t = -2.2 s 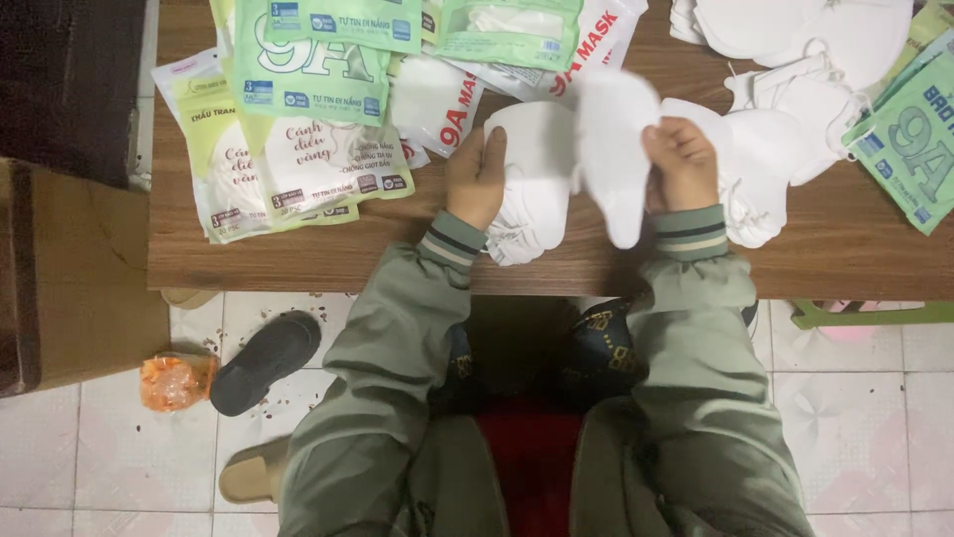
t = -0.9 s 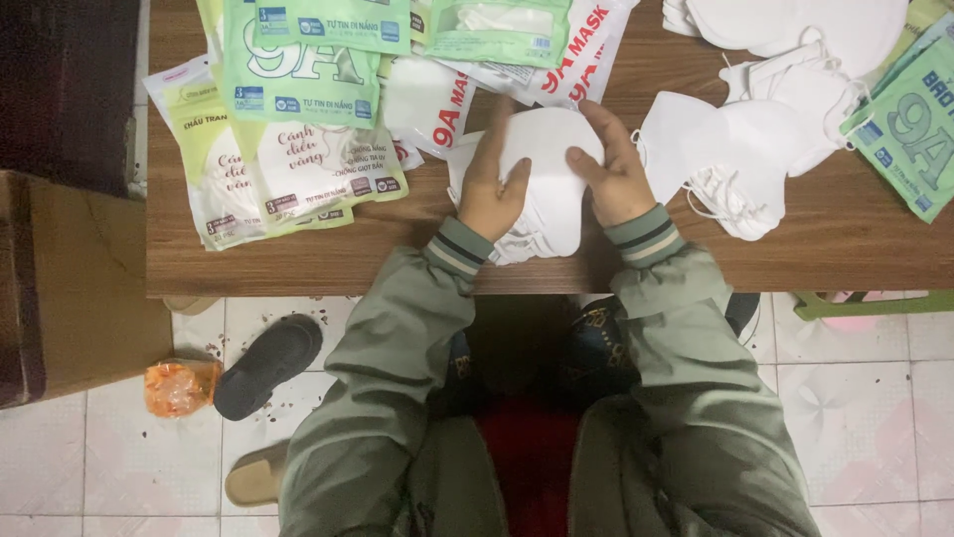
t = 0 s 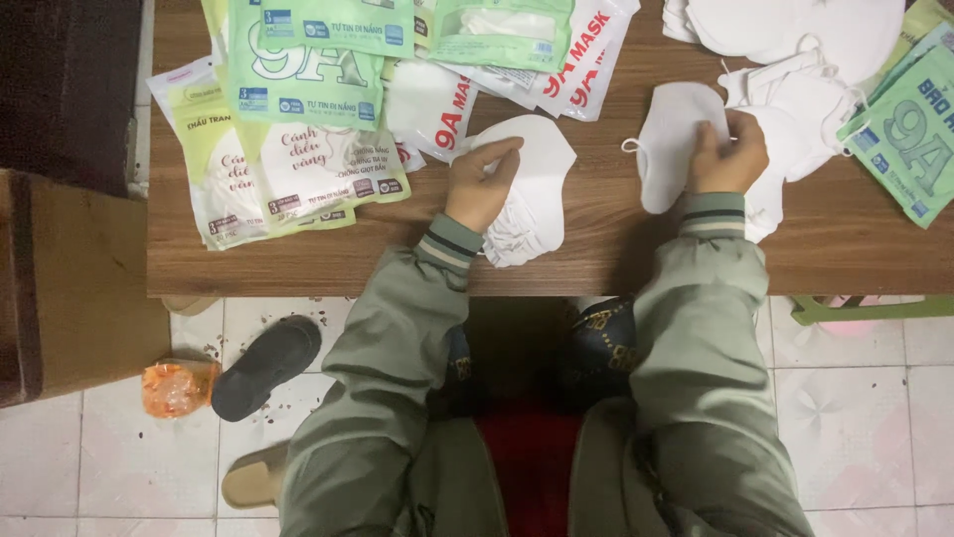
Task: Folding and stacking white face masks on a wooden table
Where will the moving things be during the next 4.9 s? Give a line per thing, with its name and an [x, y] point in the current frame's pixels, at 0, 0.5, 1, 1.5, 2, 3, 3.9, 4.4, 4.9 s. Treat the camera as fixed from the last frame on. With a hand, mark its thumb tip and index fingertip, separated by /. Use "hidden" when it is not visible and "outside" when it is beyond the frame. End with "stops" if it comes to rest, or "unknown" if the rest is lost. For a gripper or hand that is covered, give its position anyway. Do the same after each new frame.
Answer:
stack of white face masks: [517, 221] [516, 224] [509, 223] [505, 210] [507, 213] [681, 166] stops
white face mask: [678, 142] [556, 171] [527, 182] [455, 124] [454, 122] [530, 171] [522, 169] [500, 179] hidden
white face mask: hidden hidden hidden hidden hidden [690, 137] [693, 135] [557, 173] [535, 177]
left hand: [518, 155]/[523, 140] [533, 142]/[528, 147] [509, 147]/[502, 157] [425, 124]/[418, 103] [420, 122]/[419, 109] [491, 145]/[491, 121] [490, 138]/[495, 166] [492, 136]/[501, 134] [499, 138]/[511, 137]
right hand: [704, 122]/[719, 113] [584, 140]/[590, 136] [590, 139]/[589, 138] [501, 197]/[548, 133] [505, 203]/[532, 155] [677, 142]/[750, 88] [748, 97]/[750, 98] [600, 125]/[603, 121] [573, 134]/[574, 134]

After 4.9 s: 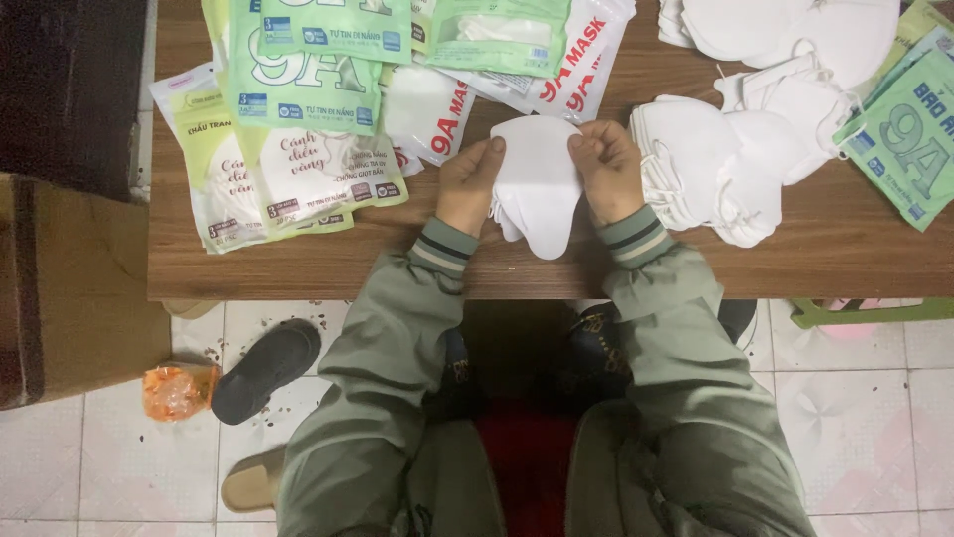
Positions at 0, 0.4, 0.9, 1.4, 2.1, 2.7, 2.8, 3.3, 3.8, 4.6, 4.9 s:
white face mask: [687, 152] [687, 152] [680, 144] [684, 139] [542, 173] [530, 180] [528, 180] [528, 173] [529, 171] [521, 169] hidden
white face mask: hidden hidden hidden hidden [688, 150] [688, 150] [688, 150] [688, 150] [677, 144] [657, 130] [550, 172]
right hand: [574, 136]/[575, 136] [568, 137]/[571, 129] [675, 148]/[733, 115] [730, 112]/[738, 106] [581, 133]/[586, 132] [561, 143]/[563, 142] [563, 143]/[565, 141] [593, 120]/[594, 123] [665, 148]/[730, 108] [697, 106]/[703, 106] [592, 129]/[598, 128]

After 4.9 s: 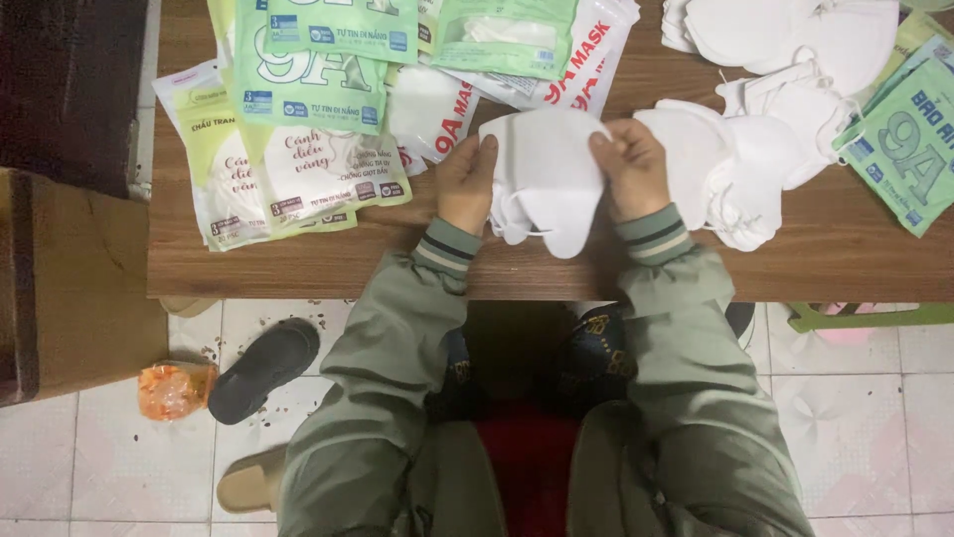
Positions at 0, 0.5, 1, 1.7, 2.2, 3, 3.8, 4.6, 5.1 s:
white face mask: [552, 173] [532, 184] [526, 171] [530, 175] [525, 172] hidden hidden hidden hidden
white face mask: [692, 152] [692, 152] [692, 152] [671, 152] [624, 155] [533, 188] [546, 187] stops
left hand: [492, 135]/[501, 136] [496, 142]/[504, 142] [500, 141]/[507, 137] [498, 140]/[508, 132] [491, 141]/[504, 147] [507, 146]/[511, 139] [523, 169]/[534, 144] stops
right hand: [593, 130]/[599, 130] [561, 147]/[567, 146] [662, 117]/[669, 112] [656, 154]/[703, 132] [626, 141]/[650, 107] [528, 173]/[549, 137] [567, 148]/[571, 140] [663, 157]/[726, 127] [665, 154]/[735, 120]

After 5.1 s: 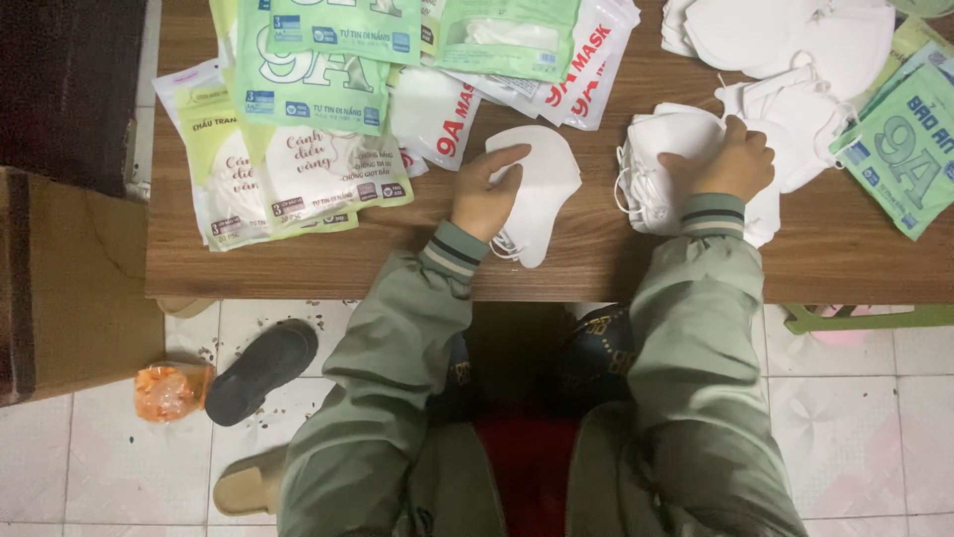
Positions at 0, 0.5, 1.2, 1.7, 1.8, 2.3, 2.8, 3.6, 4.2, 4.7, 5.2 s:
white face mask: [671, 152] [673, 150] [570, 174] [537, 182] [534, 183] [536, 181] [537, 180] [536, 181] [537, 180] [526, 178] hidden
white face mask: hidden hidden [687, 153] [687, 153] [687, 153] [671, 152] [671, 150] [670, 147] [672, 146] [651, 139] [540, 178]
left hand: [520, 168]/[530, 148] [520, 166]/[528, 146] [523, 148]/[522, 144] [508, 143]/[515, 148] [506, 142]/[514, 147] [508, 142]/[516, 147] [508, 142]/[518, 149] [508, 144]/[517, 148] [508, 144]/[517, 145] [498, 144]/[505, 146] [502, 141]/[513, 149]
right hand: [662, 156]/[730, 122] [699, 154]/[720, 134] [596, 139]/[608, 139] [616, 122]/[622, 118] [668, 121]/[678, 114] [667, 158]/[724, 122] [677, 159]/[722, 128] [670, 158]/[728, 126] [677, 159]/[726, 134] [677, 117]/[682, 120] [562, 144]/[569, 147]

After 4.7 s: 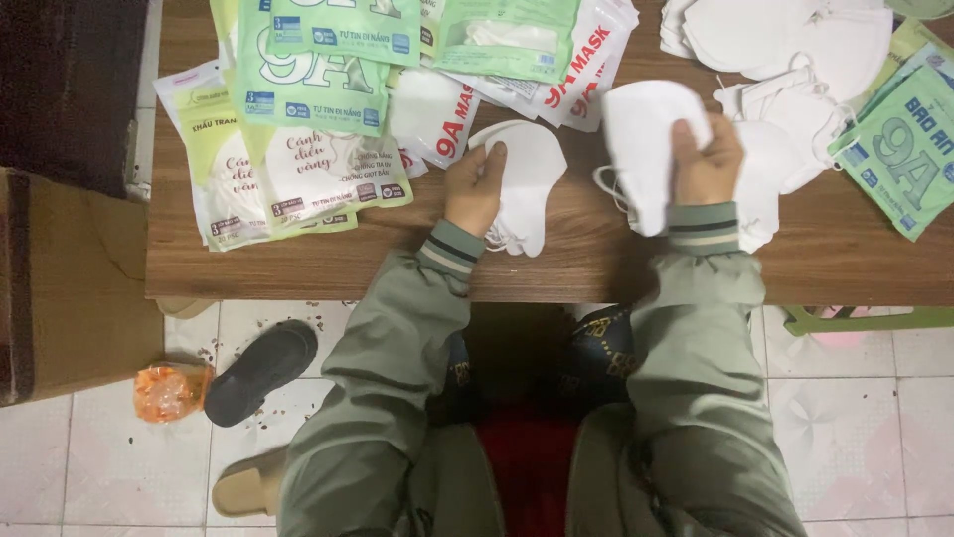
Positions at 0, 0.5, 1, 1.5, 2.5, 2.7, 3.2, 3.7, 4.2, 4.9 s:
white face mask: [650, 146] [539, 184] [535, 181] [543, 187] [540, 182] [533, 181] [512, 184] hidden hidden hidden
white face mask: hidden [668, 161] [668, 161] [665, 157] [667, 156] [671, 153] [571, 178] [536, 188] [540, 184] [530, 183]
white face mask: hidden hidden hidden hidden hidden hidden [684, 164] [684, 164] [664, 162] [665, 143]
right hand: [677, 121]/[682, 124] [562, 148]/[569, 150] [653, 122]/[655, 116] [666, 160]/[720, 133] [677, 157]/[716, 135] [706, 131]/[719, 123] [593, 143]/[599, 139] [567, 147]/[573, 142] [665, 165]/[712, 137] [709, 115]/[715, 115]

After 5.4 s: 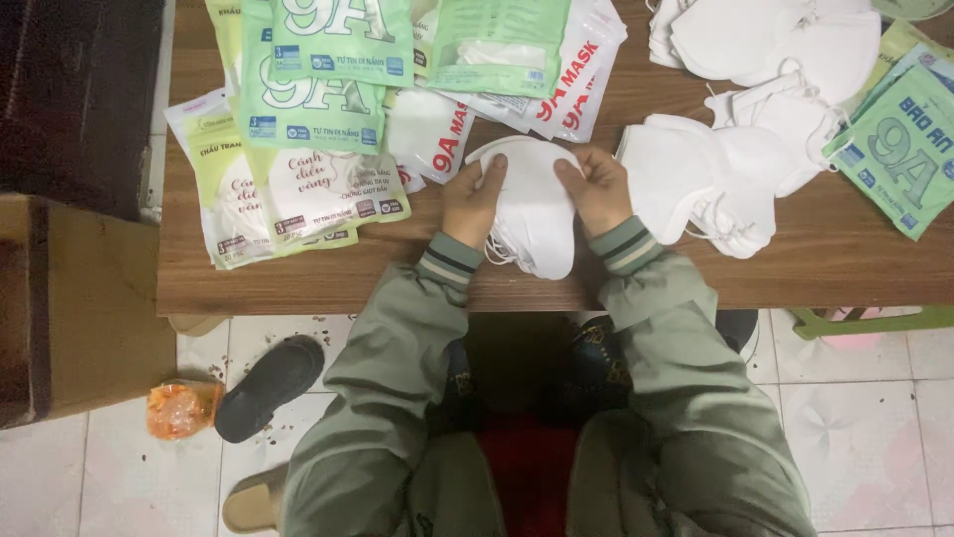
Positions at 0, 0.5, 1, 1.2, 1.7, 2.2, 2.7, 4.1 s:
white face mask: [535, 203] [533, 205] [537, 203] [541, 201] [536, 196] [535, 201] [533, 204] [548, 222]
white face mask: [668, 173] [668, 173] [668, 173] [668, 173] [668, 173] [654, 172] [653, 164] [560, 228]
left hand: [505, 152]/[508, 156] [504, 160]/[502, 161] [505, 159]/[501, 159] [511, 164]/[508, 158] [493, 156]/[494, 152] [501, 157]/[498, 155] [502, 159]/[502, 160] [482, 162]/[504, 158]
right hand: [560, 160]/[565, 160] [553, 166]/[559, 161] [559, 161]/[562, 157] [560, 162]/[562, 154] [624, 141]/[630, 128] [647, 170]/[699, 135] [667, 150]/[684, 135] [532, 243]/[529, 213]

